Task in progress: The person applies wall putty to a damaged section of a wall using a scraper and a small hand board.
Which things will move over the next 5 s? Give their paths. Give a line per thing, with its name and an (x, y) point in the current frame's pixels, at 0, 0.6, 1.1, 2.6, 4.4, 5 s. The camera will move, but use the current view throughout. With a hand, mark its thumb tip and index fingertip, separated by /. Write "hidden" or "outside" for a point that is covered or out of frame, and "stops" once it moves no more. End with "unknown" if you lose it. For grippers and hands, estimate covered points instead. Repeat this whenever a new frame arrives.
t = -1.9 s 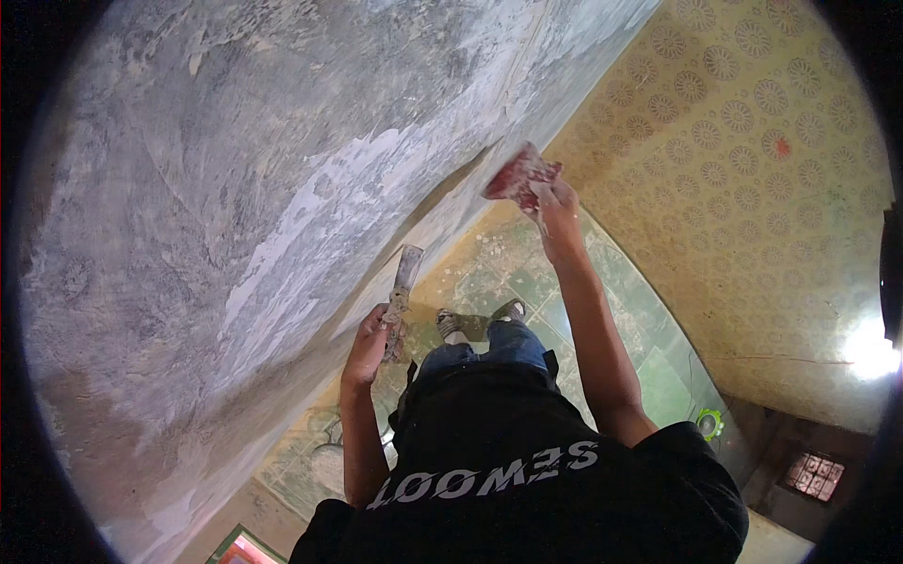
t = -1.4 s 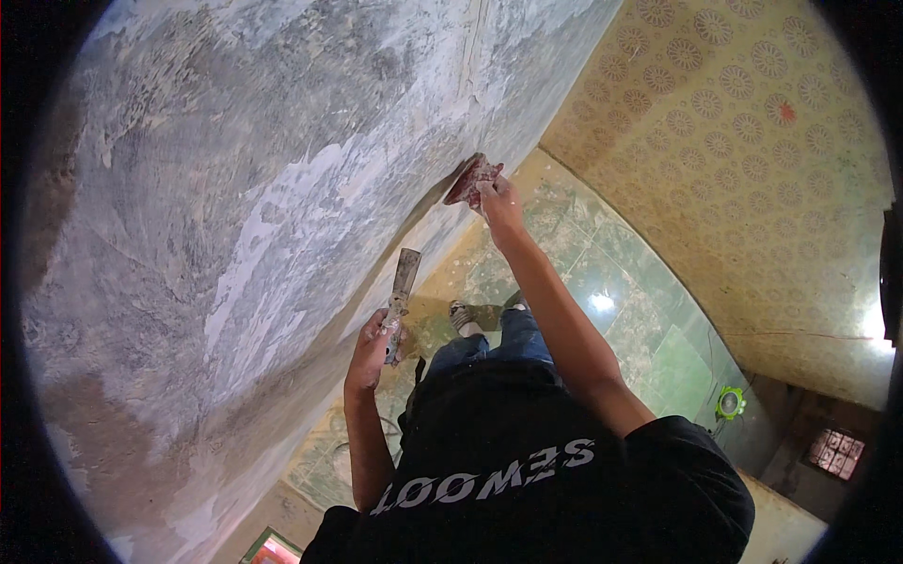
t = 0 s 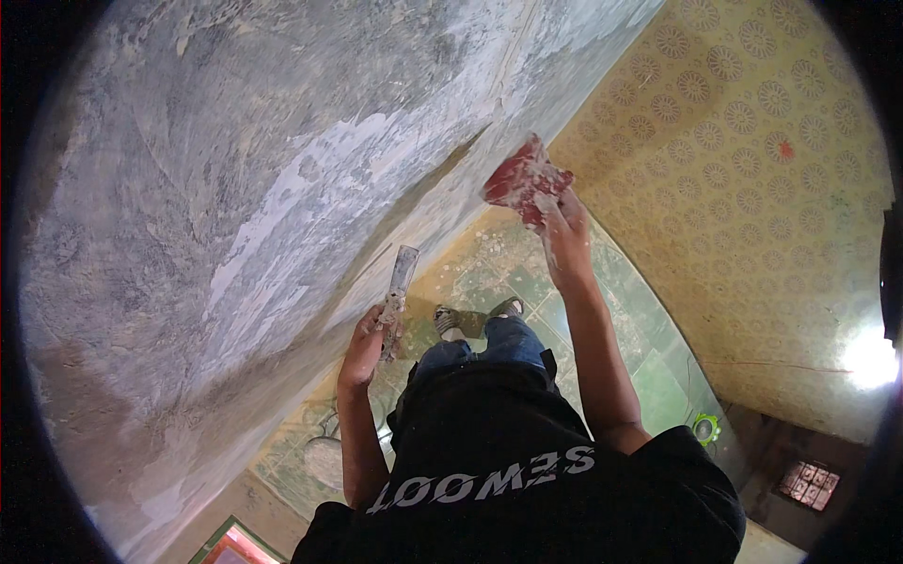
red plastic putty scraper: (525, 179) (534, 251) (589, 240) (570, 187) (571, 195) (531, 158)
narrow metal putty knife: (398, 290) (492, 232) (506, 258) (515, 258) (537, 286) (460, 309)
left hand: (390, 320)/(397, 309) (474, 266)/(491, 261) (488, 294)/(495, 283) (523, 285)/(519, 275) (537, 316)/(536, 303) (461, 336)/(463, 322)
right hand: (537, 199)/(530, 183) (549, 281)/(536, 251) (623, 233)/(625, 206) (576, 191)/(566, 188) (579, 187)/(575, 201) (553, 139)/(540, 154)

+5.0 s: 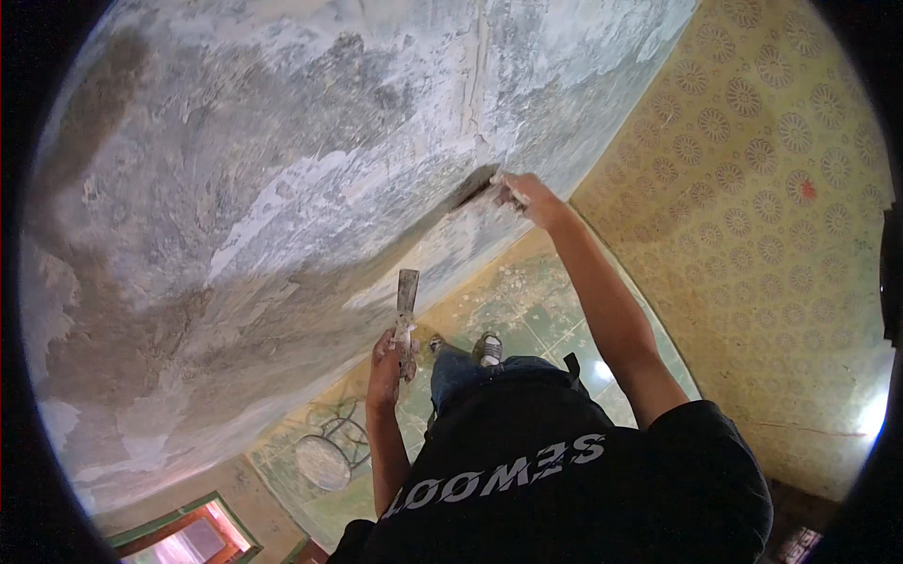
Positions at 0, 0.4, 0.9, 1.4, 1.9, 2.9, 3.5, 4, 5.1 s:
red plastic putty scraper: (484, 190) (533, 116) (528, 221) (503, 161) (562, 152) (485, 229) (490, 184) (543, 98) (520, 193)
narrow metal putty knife: (405, 316) (421, 311) (449, 304) (430, 307) (435, 316) (430, 327) (411, 306) (419, 327) (420, 324)
left hand: (400, 338)/(407, 328) (414, 335)/(423, 327) (441, 333)/(446, 322) (425, 331)/(433, 321) (429, 345)/(435, 332) (434, 340)/(435, 339) (415, 331)/(419, 326) (422, 361)/(425, 349) (424, 356)/(425, 340)
right hand: (504, 173)/(496, 187) (593, 104)/(572, 128) (539, 216)/(535, 231) (515, 149)/(515, 173) (616, 188)/(600, 173) (485, 227)/(483, 234) (502, 176)/(497, 191) (586, 90)/(558, 97) (540, 190)/(529, 195)

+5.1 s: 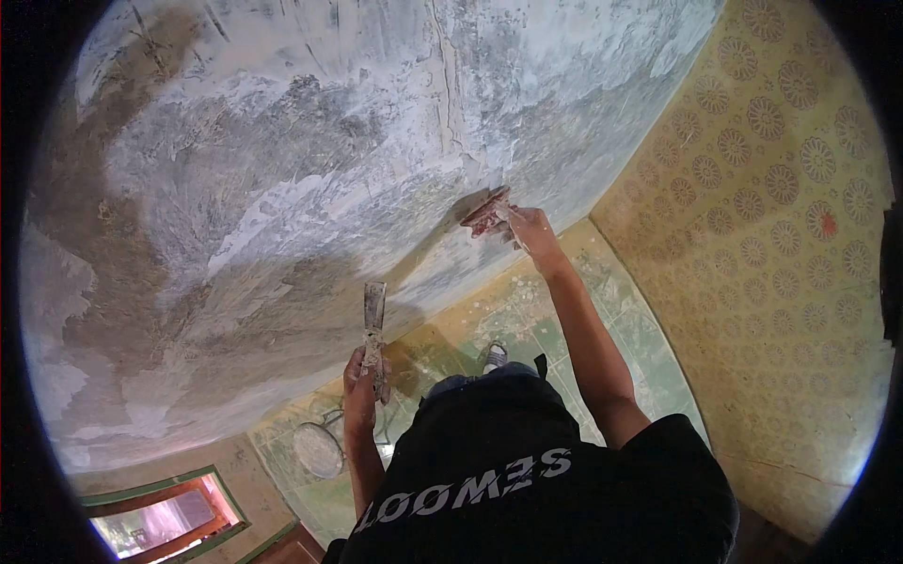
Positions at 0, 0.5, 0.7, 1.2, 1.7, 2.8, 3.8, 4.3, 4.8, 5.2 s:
red plastic putty scraper: (487, 213) (517, 172) (509, 209) (476, 376) (587, 561) outside outside hidden hidden hidden
narrow metal putty knife: (374, 331) (379, 319) (403, 307) (426, 421) outside outside outside outside hidden hidden
left hand: (373, 361)/(378, 347) (377, 350)/(382, 336) (390, 338)/(398, 328) (414, 451)/(433, 439) outside outside outside unknown
right hand: (506, 211)/(497, 216) (558, 203)/(543, 209) (542, 260)/(532, 246) (541, 397)/(508, 386) (624, 561)/(618, 554) outside unknown

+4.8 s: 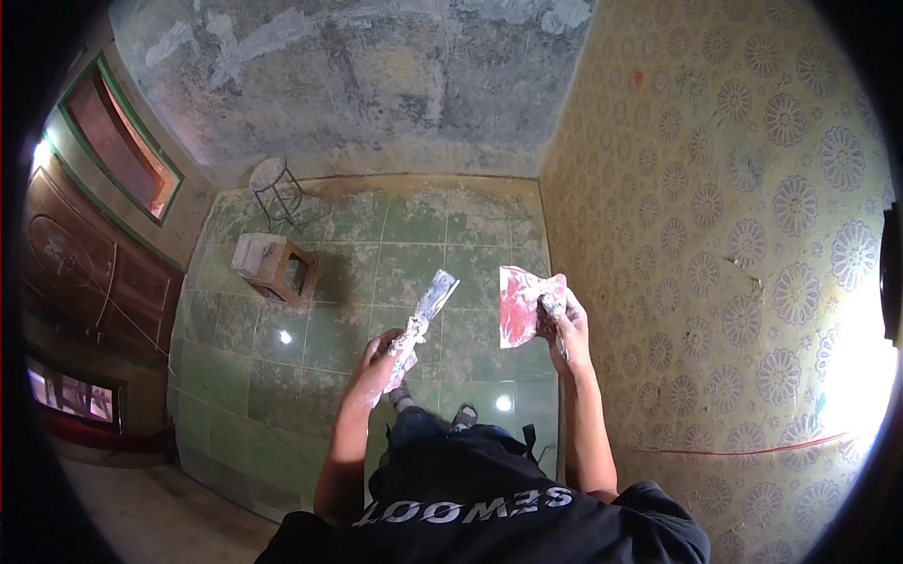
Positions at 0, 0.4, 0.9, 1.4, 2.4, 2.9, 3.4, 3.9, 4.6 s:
red plastic putty scraper: (526, 305) (515, 293) (370, 238) (244, 235) (229, 194) (228, 224) (256, 247) (286, 209) (283, 162)
narrow metal putty knife: (420, 319) (414, 313) (301, 280) (215, 258) (202, 230) (213, 242) (236, 257) (221, 273) (218, 235)
left hand: (407, 343)/(416, 340) (403, 334)/(411, 334) (293, 302)/(303, 301) (207, 273)/(217, 268) (193, 241)/(203, 239) (207, 247)/(216, 247) (233, 257)/(240, 263) (215, 280)/(225, 279) (212, 241)/(221, 240)
right hand: (549, 300)/(545, 288) (538, 287)/(534, 274) (384, 227)/(382, 220) (245, 221)/(247, 215) (232, 183)/(233, 181) (231, 211)/(232, 210) (258, 235)/(260, 235) (292, 205)/(292, 203) (294, 157)/(290, 157)

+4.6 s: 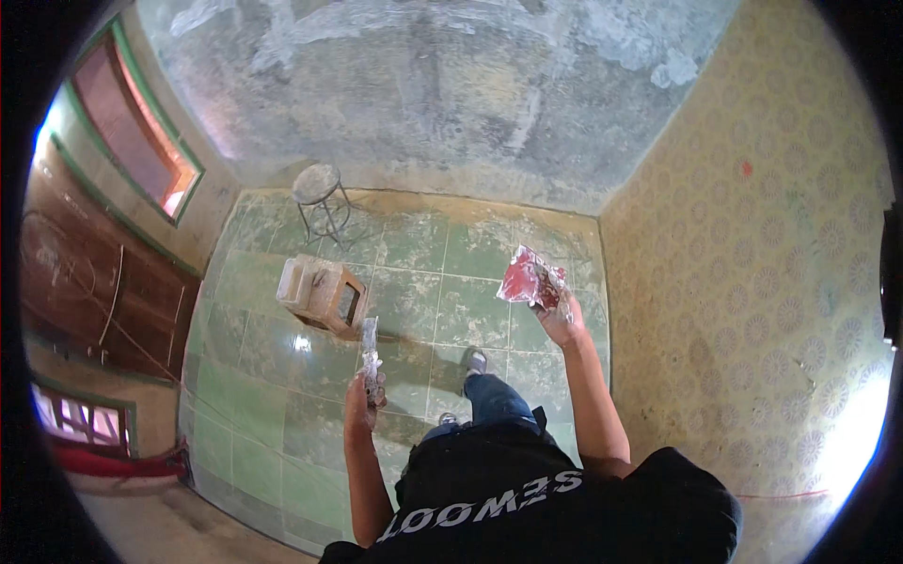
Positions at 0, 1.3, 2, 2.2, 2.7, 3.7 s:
red plastic putty scraper: (528, 278) (533, 53) (543, 53) (542, 55) (542, 48) (540, 40)
narrow metal putty knife: (371, 360) (448, 39) (510, 34) stops
left hand: (364, 371)/(377, 366) (447, 40)/(448, 43) (504, 31)/(505, 33) stops
right hand: (557, 279)/(542, 272) (535, 56)/(539, 55) (546, 54)/(545, 55) (545, 55)/(543, 55) (543, 48)/(540, 48) (541, 39)/(541, 41)

